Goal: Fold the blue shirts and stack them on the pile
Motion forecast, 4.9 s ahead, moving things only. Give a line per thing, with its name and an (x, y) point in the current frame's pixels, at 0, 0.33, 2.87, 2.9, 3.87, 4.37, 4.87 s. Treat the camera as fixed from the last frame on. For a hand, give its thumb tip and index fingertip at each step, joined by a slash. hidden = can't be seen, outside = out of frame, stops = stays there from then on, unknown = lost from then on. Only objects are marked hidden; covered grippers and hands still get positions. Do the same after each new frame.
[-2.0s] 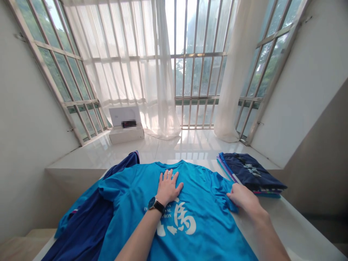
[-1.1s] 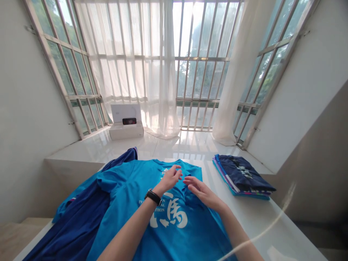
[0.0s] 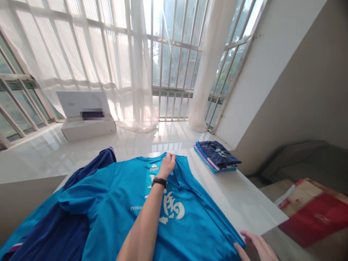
turquoise marathon T-shirt with white print: (162, 209) (161, 210) (161, 210) (161, 210) (166, 205) (167, 203) (178, 195)
left hand: (173, 155)/(174, 157) (176, 160)/(174, 158) (185, 159)/(180, 161) (184, 158)/(180, 160) (164, 172)/(159, 164) (165, 178)/(158, 167) (177, 172)/(171, 162)

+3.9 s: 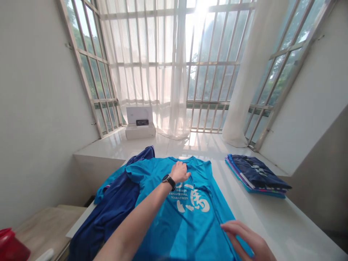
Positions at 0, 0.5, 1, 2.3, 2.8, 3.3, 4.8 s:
turquoise marathon T-shirt with white print: (190, 204) (191, 203) (203, 200) hidden (202, 200) stops
left hand: (191, 173)/(187, 166) (192, 179)/(186, 168) (204, 178)/(199, 168) unknown

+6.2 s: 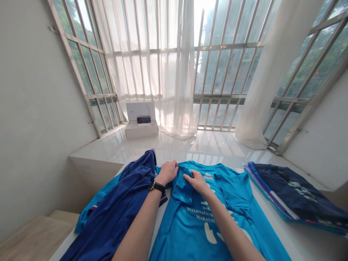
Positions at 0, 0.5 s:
right hand: (184, 172)/(189, 175) (192, 166)/(196, 174)

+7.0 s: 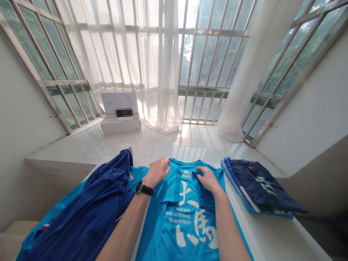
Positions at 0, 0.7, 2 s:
turquoise marathon T-shirt with white print: (190, 224) (192, 227) (191, 256)
left hand: (169, 168)/(170, 166) (202, 209)/(205, 201) (194, 220)/(194, 203)
right hand: (199, 174)/(195, 169) (210, 170)/(205, 167) outside

